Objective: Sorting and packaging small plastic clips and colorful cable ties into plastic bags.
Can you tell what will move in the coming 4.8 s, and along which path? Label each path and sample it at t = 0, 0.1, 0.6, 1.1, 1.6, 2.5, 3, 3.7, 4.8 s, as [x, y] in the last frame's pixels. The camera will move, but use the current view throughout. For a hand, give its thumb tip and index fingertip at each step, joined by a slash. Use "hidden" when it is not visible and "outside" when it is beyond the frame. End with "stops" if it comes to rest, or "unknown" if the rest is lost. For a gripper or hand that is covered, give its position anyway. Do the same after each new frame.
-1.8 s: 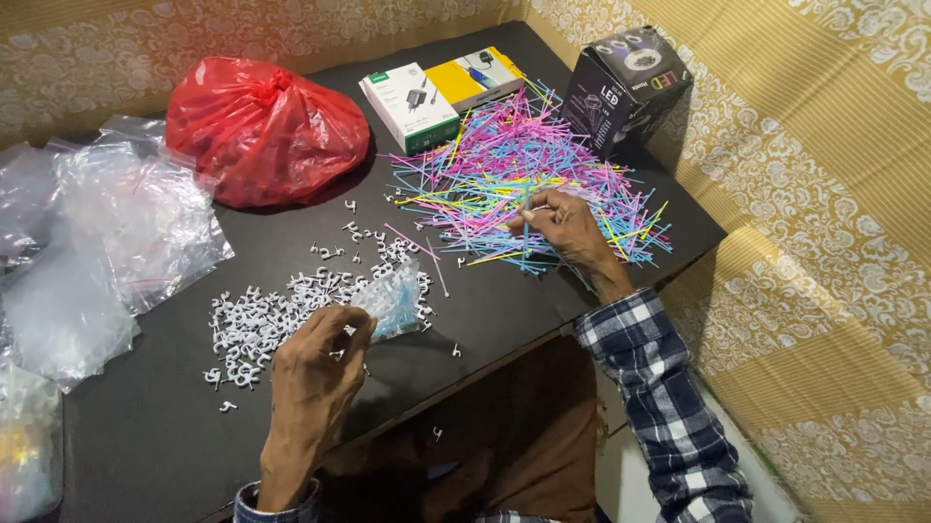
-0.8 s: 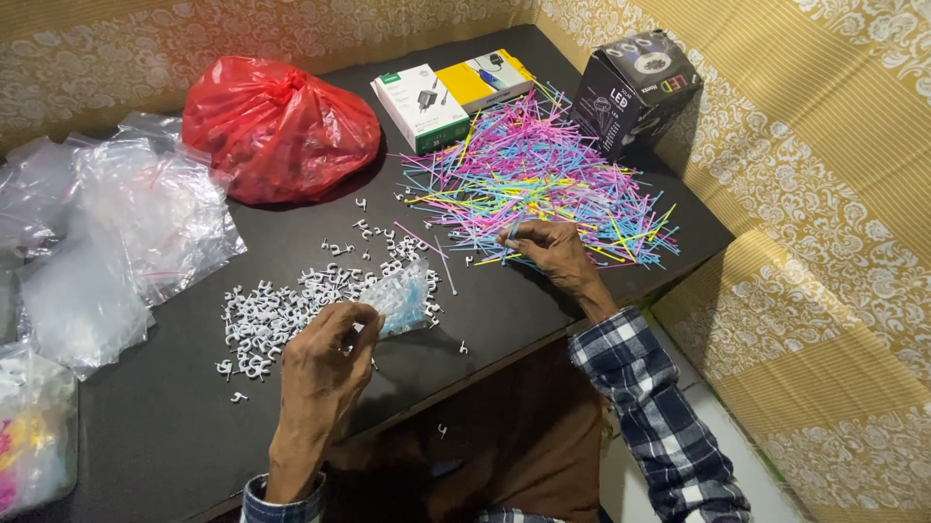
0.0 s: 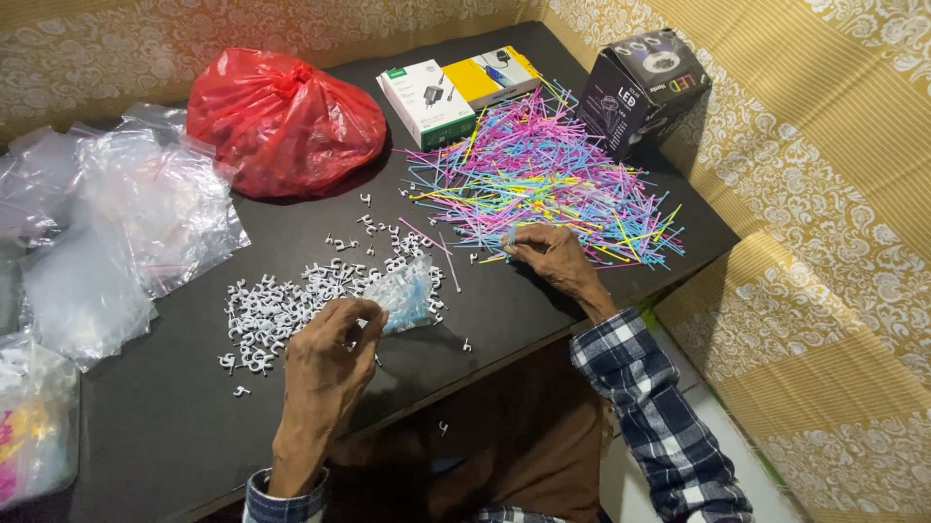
small bunch of blue cable ties: [511, 237] [510, 237] [517, 218] [436, 248] [413, 266] hidden hidden hidden hidden
left hand: [383, 320]/[378, 319] [383, 320]/[378, 319] [385, 319]/[378, 317] [389, 313]/[388, 315] [384, 316]/[387, 318] [391, 315]/[390, 311] [395, 307]/[391, 306] [392, 310]/[389, 309] [386, 312]/[381, 310]
right hand: [506, 250]/[500, 241] [505, 251]/[501, 244] [499, 237]/[495, 233] [407, 274]/[401, 265] [393, 289]/[389, 278] [401, 293]/[389, 278] [519, 235]/[514, 231] [523, 227]/[515, 234] [518, 224]/[521, 224]

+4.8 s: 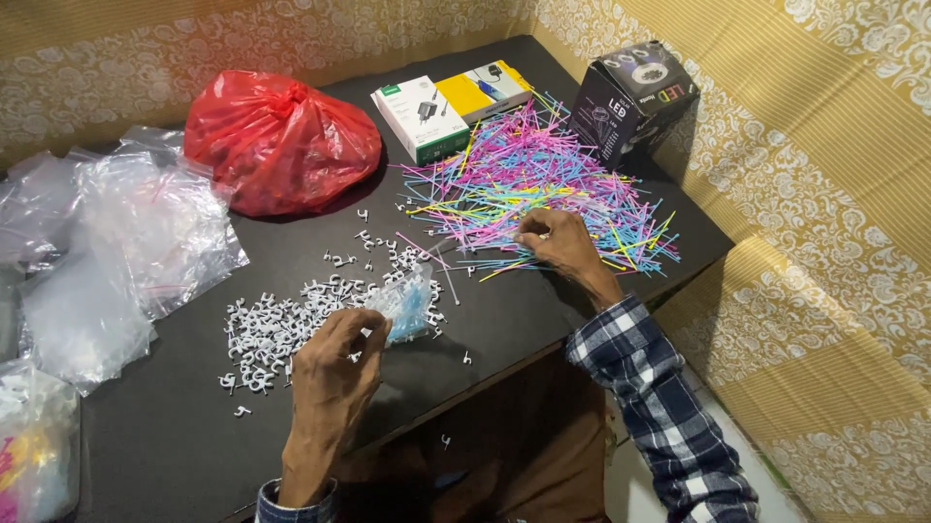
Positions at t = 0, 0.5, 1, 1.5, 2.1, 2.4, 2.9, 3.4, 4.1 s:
right hand: [517, 236]/[519, 236] [520, 245]/[510, 233] [510, 245]/[504, 235] [473, 239]/[476, 240] [485, 256]/[487, 233] [482, 251]/[481, 240] [464, 255]/[464, 251] [461, 247]/[465, 242] [500, 201]/[496, 198]

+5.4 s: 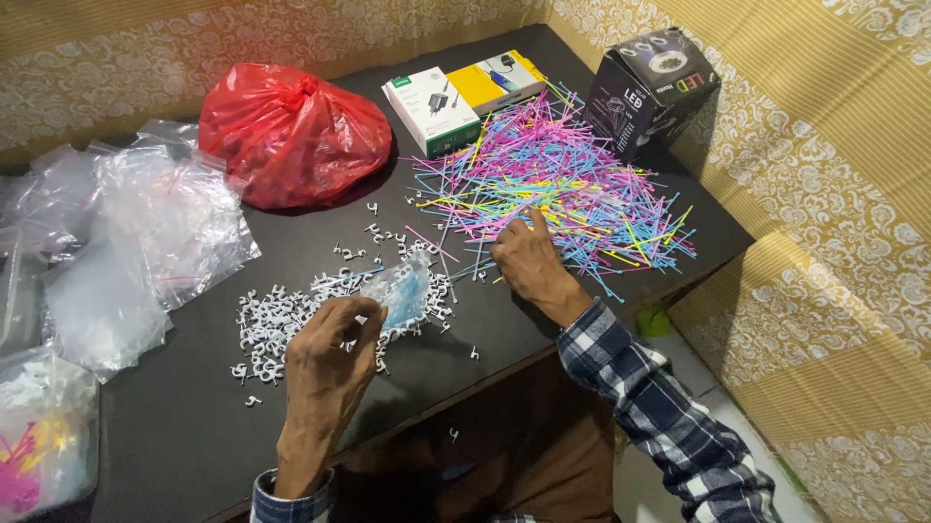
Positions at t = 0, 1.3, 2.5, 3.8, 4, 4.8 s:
small clear bag of blue ties: [399, 292] [343, 322] [346, 321] [288, 325] [285, 327] [299, 319]
small bunch of blue cable ties: hidden hidden [506, 203] hidden hidden [297, 267]
left hand: [382, 315]/[377, 315] [328, 338]/[327, 346] [327, 335]/[328, 340] [270, 340]/[272, 342] [267, 341]/[268, 345] [282, 334]/[284, 333]
right hand: [504, 249]/[509, 260] [488, 236]/[494, 232] [501, 220]/[495, 203] [363, 267]/[358, 264] [367, 264]/[366, 265] [285, 287]/[284, 279]

